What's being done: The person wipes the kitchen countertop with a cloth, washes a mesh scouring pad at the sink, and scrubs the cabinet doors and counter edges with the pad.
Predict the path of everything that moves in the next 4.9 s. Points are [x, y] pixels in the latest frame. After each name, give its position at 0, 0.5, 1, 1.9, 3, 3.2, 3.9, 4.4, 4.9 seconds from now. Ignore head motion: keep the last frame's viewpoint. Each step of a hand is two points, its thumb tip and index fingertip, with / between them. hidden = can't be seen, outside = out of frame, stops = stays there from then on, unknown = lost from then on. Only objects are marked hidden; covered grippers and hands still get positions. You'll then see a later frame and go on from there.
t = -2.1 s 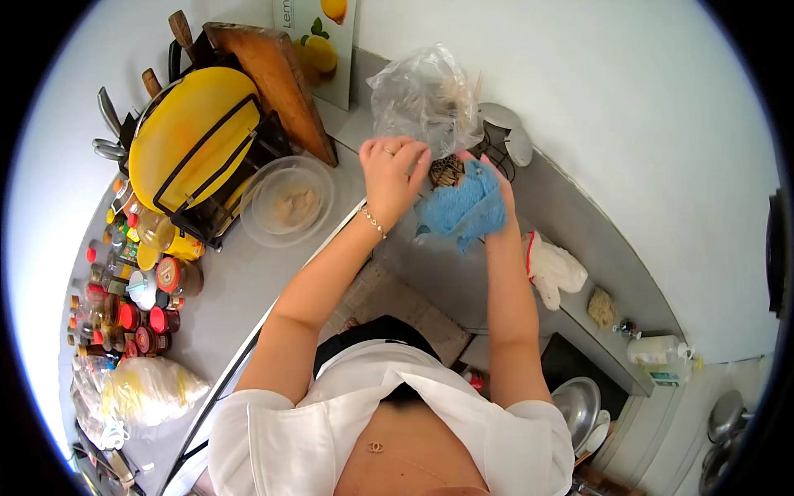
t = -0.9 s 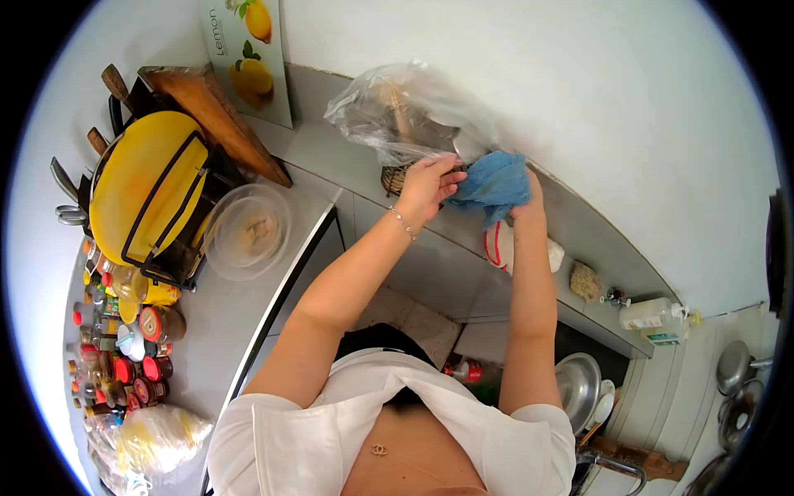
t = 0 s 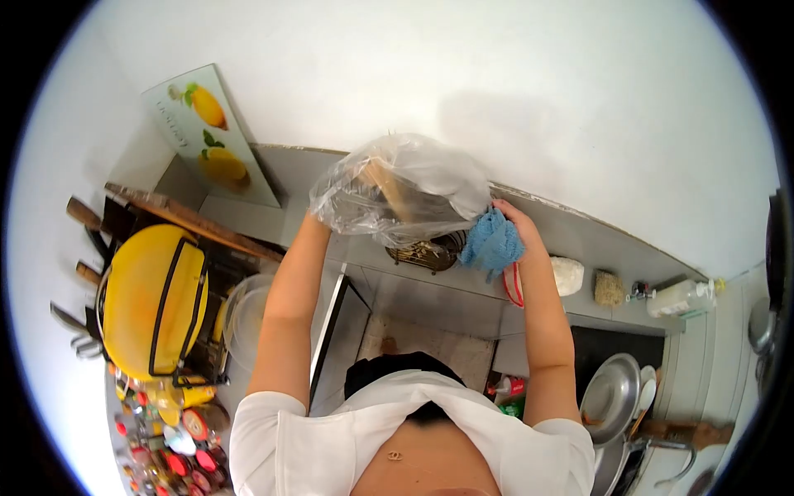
blue cloth: [491, 243] [481, 234] [472, 233] [472, 229] [488, 246] [494, 264] [479, 291] [467, 300] [415, 350]
clear plastic bag: [399, 188] [394, 216] [386, 228] [392, 216] [400, 220] [403, 217] [423, 194] stops
left hand: [347, 160]/[371, 160] [374, 170]/[384, 177] [389, 195]/[395, 200] [403, 177]/[409, 175] [405, 288]/[396, 263] [417, 264]/[400, 247] [408, 250]/[397, 232] [379, 242]/[376, 239] [388, 331]/[385, 329]
right hand: [496, 202]/[489, 203] [490, 197]/[482, 199] [488, 194]/[484, 198] [487, 189]/[480, 193] [496, 214]/[488, 215] [508, 229]/[499, 230] [489, 254]/[481, 255] [472, 262]/[463, 263] [420, 306]/[410, 313]

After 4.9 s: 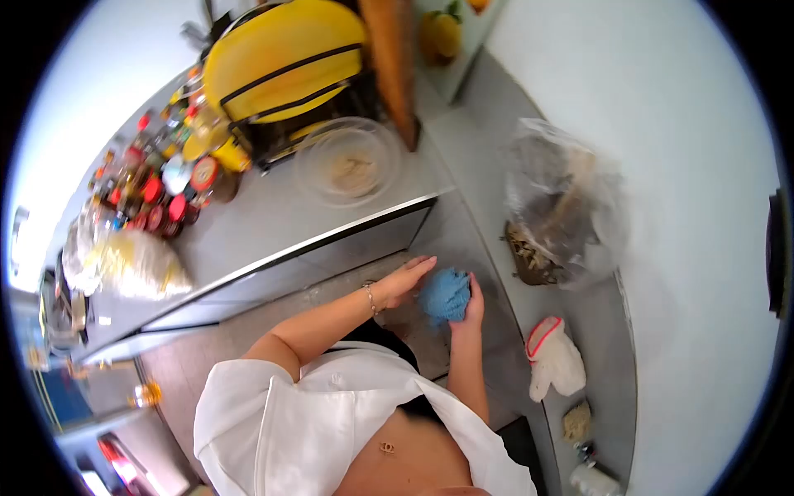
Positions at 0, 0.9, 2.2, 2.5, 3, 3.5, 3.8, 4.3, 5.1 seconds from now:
blue cloth: [444, 295] [232, 211] hidden hidden [205, 228] stops
filled white and yellow plastic bag: [140, 265] [140, 265] [403, 146] [508, 86] [548, 33] [464, 10] [480, 21] [470, 80] [451, 90]
left hand: [436, 263]/[430, 261] [126, 266]/[97, 297] [369, 13]/[403, 16] outside outside outside [440, 15]/outside [455, 73]/[455, 61] [263, 226]/[248, 212]
right hand: [473, 274]/[460, 271] [229, 222]/[231, 198] [410, 260]/[455, 214] [451, 177]/[522, 168] [481, 114]/[551, 120] [435, 84]/[474, 75] [438, 104]/[465, 94] [464, 147]/[480, 132] [388, 183]/[389, 187]

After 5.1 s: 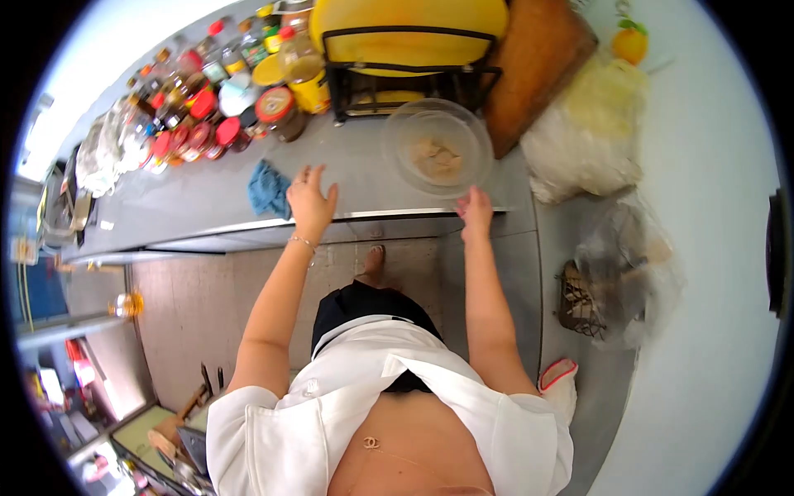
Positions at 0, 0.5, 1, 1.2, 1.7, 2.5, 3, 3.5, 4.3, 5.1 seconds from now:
blue cloth: [269, 190] [276, 179] [411, 140] [448, 149] [362, 260] [328, 156] [229, 189] [142, 215] [88, 215] [94, 237]
round clear plastic container: [437, 148] [423, 179] [432, 236] [441, 258] [458, 236] [453, 159] stops
left hand: [334, 187]/[321, 166] [300, 175]/[284, 152] [445, 161]/[444, 140] [476, 176]/[479, 162] [400, 246]/[403, 246] [365, 163]/[367, 148] [264, 189]/[262, 176] [169, 213]/[166, 201] [113, 227]/[107, 217] [129, 255]/[124, 245]
right hand: [474, 187]/[470, 188] [469, 224]/[469, 225] [474, 297]/[475, 299] [472, 321]/[472, 323] [483, 298]/[483, 298] [427, 233]/[426, 234] [292, 205]/[298, 185] [182, 232]/[179, 211] [103, 220]/[103, 210] [121, 244]/[118, 238]

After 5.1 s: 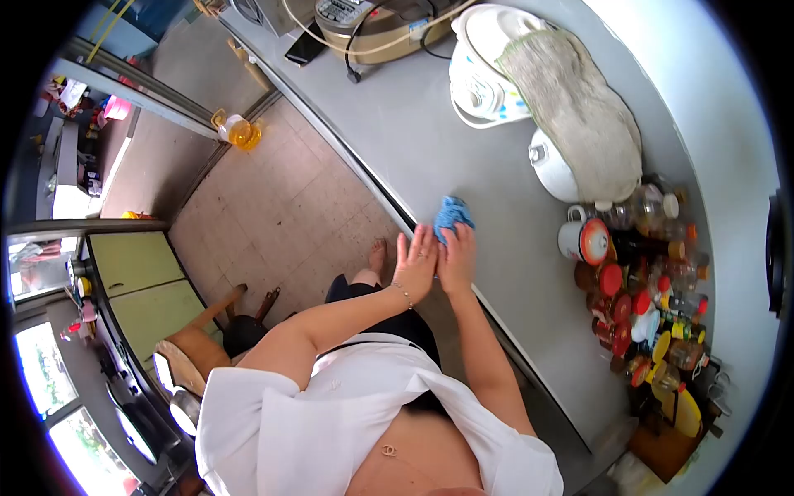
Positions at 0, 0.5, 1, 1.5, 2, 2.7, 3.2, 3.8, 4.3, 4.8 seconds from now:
blue cloth: [453, 219] [534, 357] [484, 398] [514, 389] [569, 413] [555, 397] [489, 329] [508, 364] [477, 326] [482, 334]
left hand: [430, 263]/[433, 237] [470, 377]/[493, 359] [407, 301]/[407, 286] [409, 341]/[411, 332] [458, 367]/[456, 358] [467, 375]/[465, 368] [405, 324]/[402, 321] [431, 250]/[432, 252] stops
right hand: [441, 244]/[445, 230] [540, 382]/[549, 374] [494, 410]/[499, 402] [523, 396]/[528, 387] [573, 409]/[572, 418] [560, 409]/[553, 405] [506, 341]/[501, 333] [532, 373]/[532, 362] [501, 334]/[502, 324] [500, 332]/[499, 326]

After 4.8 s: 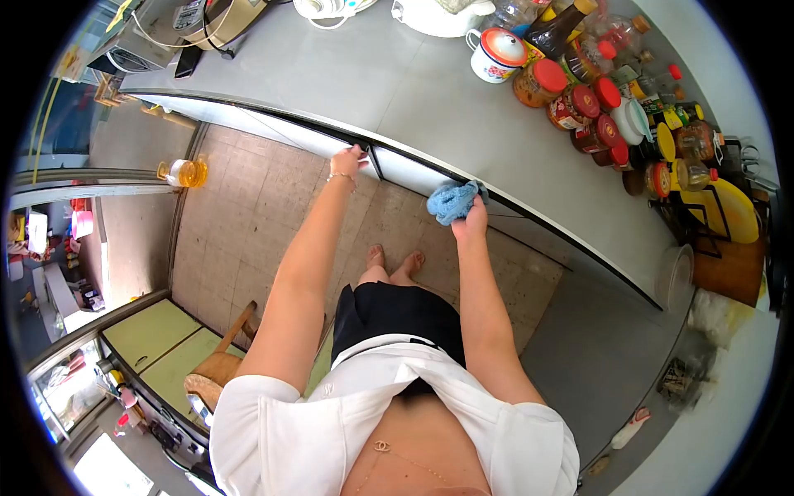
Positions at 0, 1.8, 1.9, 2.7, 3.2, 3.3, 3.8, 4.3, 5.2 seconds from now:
blue cloth: [454, 201] [389, 159] [379, 157] [471, 202] [367, 180] [387, 198] [492, 393] [485, 466] [495, 481]
gray cabinet door: [320, 141] [294, 132] [294, 132] [294, 132] [294, 132] [294, 132] [294, 132] hidden hidden
pink-handled dish brush: hidden hidden hidden hidden hidden hidden hidden [462, 494] [453, 461]
left hand: [359, 144]/[360, 145] [343, 133]/[355, 141] [316, 138]/[329, 143] [338, 149]/[347, 154] [363, 178]/[373, 186] [386, 189]/[395, 195] [497, 390]/[492, 380] [494, 464]/[497, 460] [492, 477]/[494, 473]
right hand: [473, 190]/[467, 183] [384, 154]/[392, 152] [373, 153]/[385, 151] [482, 203]/[493, 196] [385, 186]/[394, 169] [397, 208]/[407, 194] [500, 399]/[503, 388] [476, 472]/[485, 461] [442, 455]/[442, 453]

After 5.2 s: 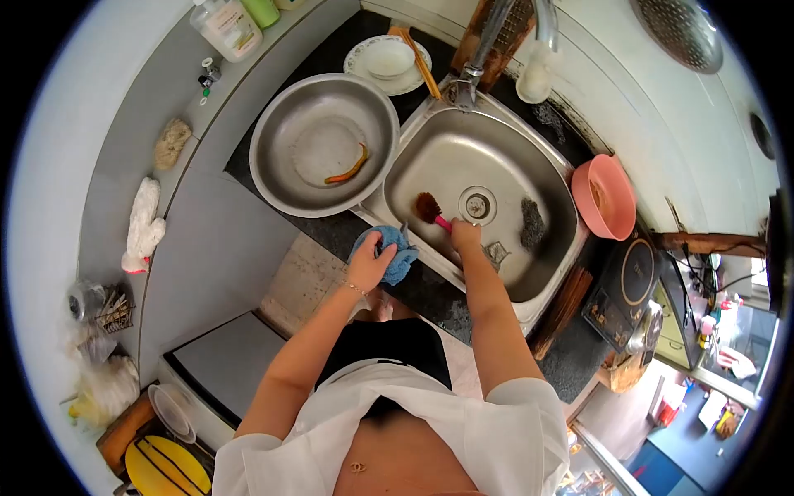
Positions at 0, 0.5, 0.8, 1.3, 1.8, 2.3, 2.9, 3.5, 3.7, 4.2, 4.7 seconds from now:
blue cloth: [391, 254] [391, 248] [351, 252] [258, 267] [274, 254] [292, 241] [328, 220] [369, 178] [359, 184] stops
pink-handled dish brush: [443, 222] [474, 201] [335, 138] [121, 220] [131, 210] [137, 203] stops
gray mesh scouring pad: [495, 254] [495, 254] [495, 254] [495, 254] [495, 254] [495, 254] [495, 254] [488, 231] [497, 176] [485, 147] [477, 132]
left hand: [393, 245]/[386, 239] [394, 237]/[384, 231] [354, 237]/[349, 233] [267, 241]/[270, 223] [249, 239]/[258, 224] [295, 212]/[301, 220] [332, 199]/[329, 204] [371, 205]/[370, 181] [428, 202]/[431, 167] [470, 94]/[477, 83] [463, 99]/[477, 80]
right hand: [455, 230]/[454, 226] [482, 223]/[480, 216] [353, 162]/[341, 152] [123, 222]/[125, 216] [130, 209]/[131, 218] [377, 150]/[388, 149] [372, 157]/[371, 158] [490, 232]/[491, 229] [504, 182]/[499, 178] [499, 152]/[490, 142] [492, 137]/[482, 128]

